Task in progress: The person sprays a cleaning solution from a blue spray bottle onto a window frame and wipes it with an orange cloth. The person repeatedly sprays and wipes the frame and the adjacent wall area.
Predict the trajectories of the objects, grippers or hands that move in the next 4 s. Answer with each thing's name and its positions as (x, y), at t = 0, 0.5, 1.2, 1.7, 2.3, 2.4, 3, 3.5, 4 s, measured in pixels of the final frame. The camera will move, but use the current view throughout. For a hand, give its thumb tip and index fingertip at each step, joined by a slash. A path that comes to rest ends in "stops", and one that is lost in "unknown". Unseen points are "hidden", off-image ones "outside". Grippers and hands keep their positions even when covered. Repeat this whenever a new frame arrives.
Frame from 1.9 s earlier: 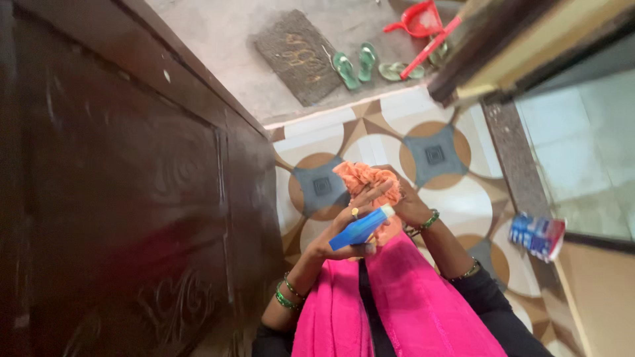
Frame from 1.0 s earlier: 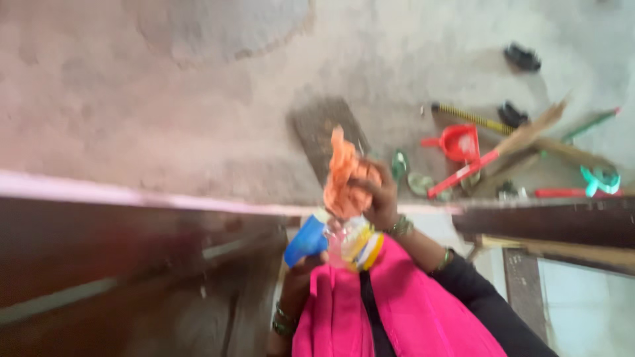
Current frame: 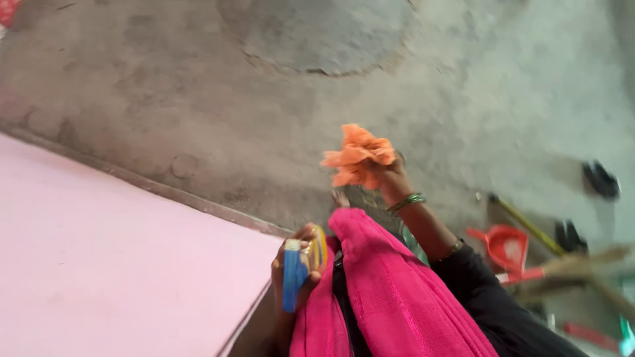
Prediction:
spray bottle with blue nozzle: (301, 266) (283, 176) (138, 57) (107, 56) (112, 63) (115, 61) (155, 74) (175, 83) (160, 71)
orange cloth: (359, 157) (334, 97) (110, 61) (96, 79) (85, 96) (70, 90) outside (69, 183) outside
left hand: (316, 274)/(304, 246) (294, 158)/(272, 159) (139, 34)/(146, 57) (95, 32)/(109, 66) (107, 41)/(117, 67) (113, 40)/(120, 65) (140, 53)/(147, 90) (164, 59)/(172, 110) (145, 47)/(158, 97)
right hand: (364, 160)/(362, 149) (336, 91)/(325, 92) (120, 50)/(110, 64) (97, 67)/(91, 86) (89, 82)/(73, 100) (75, 74)/(57, 90) outside (99, 187)/(80, 192) outside

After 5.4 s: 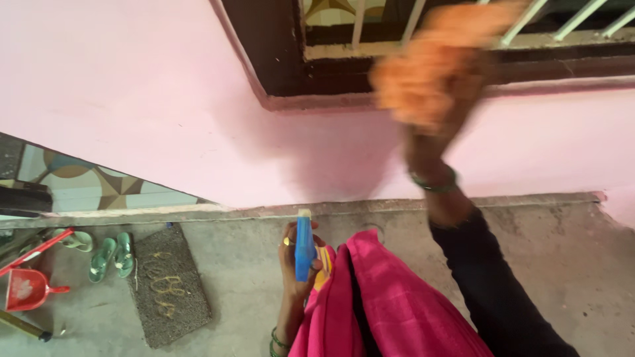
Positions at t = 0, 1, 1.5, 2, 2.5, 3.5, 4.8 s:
spray bottle with blue nozzle: (310, 253) (358, 242) (301, 234) (270, 232) (287, 231) (214, 167) (314, 47)
orange cloth: (437, 64) (618, 70) (320, 85) (302, 82) (285, 79) (282, 55) (423, 64)
left hand: (318, 265)/(313, 226) (376, 244)/(359, 215) (312, 243)/(306, 207) (275, 240)/(276, 203) (291, 240)/(294, 202) (252, 174)/(233, 123) (343, 67)/(363, 7)
right hand: (408, 86)/(424, 66) (588, 96)/outside (311, 110)/(308, 106) unknown

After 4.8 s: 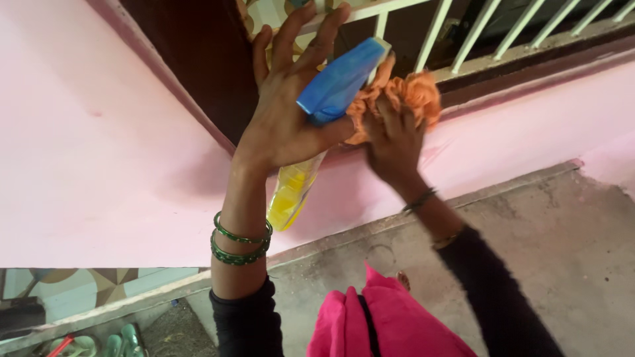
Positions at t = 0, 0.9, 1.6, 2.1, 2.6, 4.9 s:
spray bottle with blue nozzle: (322, 119) (380, 115) (475, 72) (480, 68) (567, 46) (613, 3)
orange cloth: (402, 102) (444, 86) (470, 90) (622, 35) (533, 73) outside
left hand: (351, 130)/(356, 82) (406, 120)/(405, 77) (510, 70)/(499, 45) (506, 67)/(500, 43) (601, 47)/(576, 33) outside
right hand: (379, 124)/(377, 101) (420, 115)/(426, 85) (431, 119)/(438, 99) (600, 51)/(601, 28) (472, 103)/(486, 78) outside

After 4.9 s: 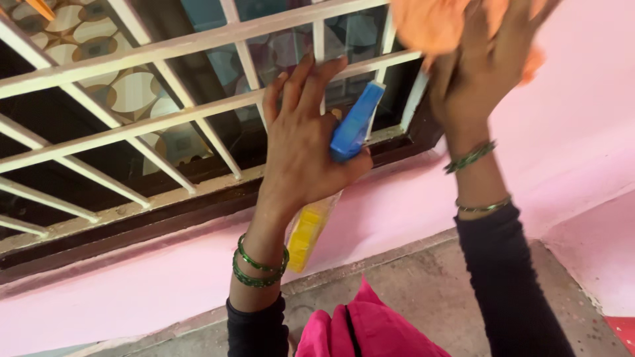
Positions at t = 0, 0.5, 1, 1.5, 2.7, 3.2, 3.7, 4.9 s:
spray bottle with blue nozzle: (339, 164) (334, 168) (340, 169) (339, 170) (346, 174) (347, 160) (340, 172) (350, 195)
orange cloth: (456, 25) (413, 148) (479, 101) outside (483, 45) (482, 37) (482, 28) (467, 77)
left hand: (358, 153)/(342, 134) (360, 149)/(341, 127) (367, 143)/(343, 130) (361, 155)/(344, 142) (364, 155)/(344, 147) (364, 153)/(354, 140) (356, 158)/(344, 148) (364, 188)/(351, 175)
right hand: (462, 39)/(472, 9) (418, 170)/(413, 156) unknown

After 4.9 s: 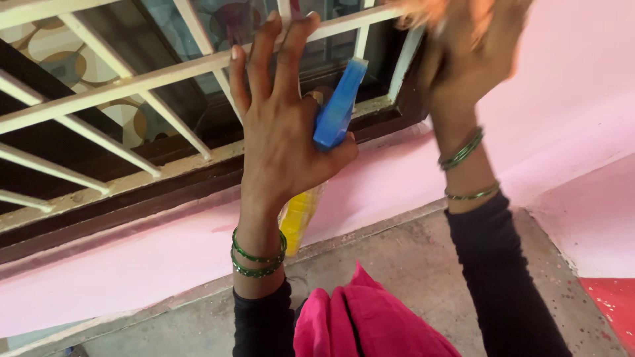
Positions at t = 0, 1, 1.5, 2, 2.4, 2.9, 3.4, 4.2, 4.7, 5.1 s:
spray bottle with blue nozzle: (325, 144) (318, 129) (195, 180) (195, 168) (200, 168) (185, 179) (166, 180) (179, 170) (198, 152) (197, 149)
orange cloth: (456, 15) (390, 105) (394, 111) (297, 145) (410, 95) (299, 153) (304, 133) (285, 159) (422, 67) (406, 83)
left hand: (340, 135)/(327, 121) (345, 120)/(320, 100) (225, 174)/(213, 146) (220, 174)/(211, 138) (224, 174)/(208, 152) (202, 193)/(204, 154) (185, 186)/(188, 146) (208, 176)/(207, 137) (225, 163)/(208, 133) (224, 158)/(208, 131)
right hand: (435, 39)/(442, 14) (376, 115)/(374, 99) (374, 119)/(370, 102) (281, 160)/(270, 150) (395, 134)/(407, 104) (271, 167)/(265, 153) (303, 146)/(302, 135) (247, 184)/(239, 177) (428, 103)/(424, 76) (398, 102)/(393, 97)

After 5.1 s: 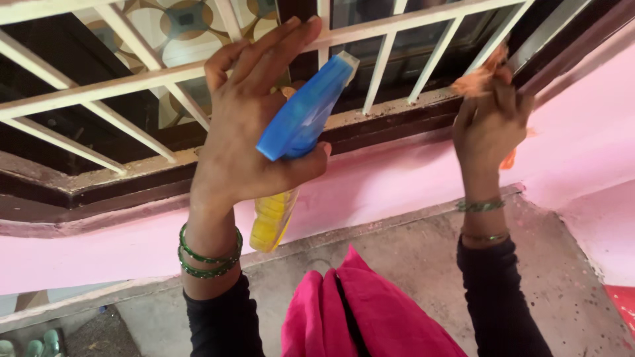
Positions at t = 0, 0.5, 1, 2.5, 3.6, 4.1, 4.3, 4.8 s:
spray bottle with blue nozzle: (293, 144) (292, 151) (293, 158) (259, 172) (167, 196) (193, 207) (177, 218) (127, 250)
orange cloth: (491, 89) (460, 104) (407, 109) (369, 151) (317, 143) (265, 209) (237, 194) (293, 177)
left hand: (319, 157)/(306, 127) (317, 153)/(311, 115) (320, 162)/(306, 131) (283, 180)/(279, 141) (197, 205)/(175, 167) (226, 179)/(193, 118) unknown
right hand: (477, 109)/(472, 102) (427, 110)/(431, 102) (385, 127)/(399, 114) (319, 159)/(310, 142) (260, 160)/(264, 126) (265, 215)/(262, 207) (224, 196)/(234, 192) (238, 170)/(244, 149)

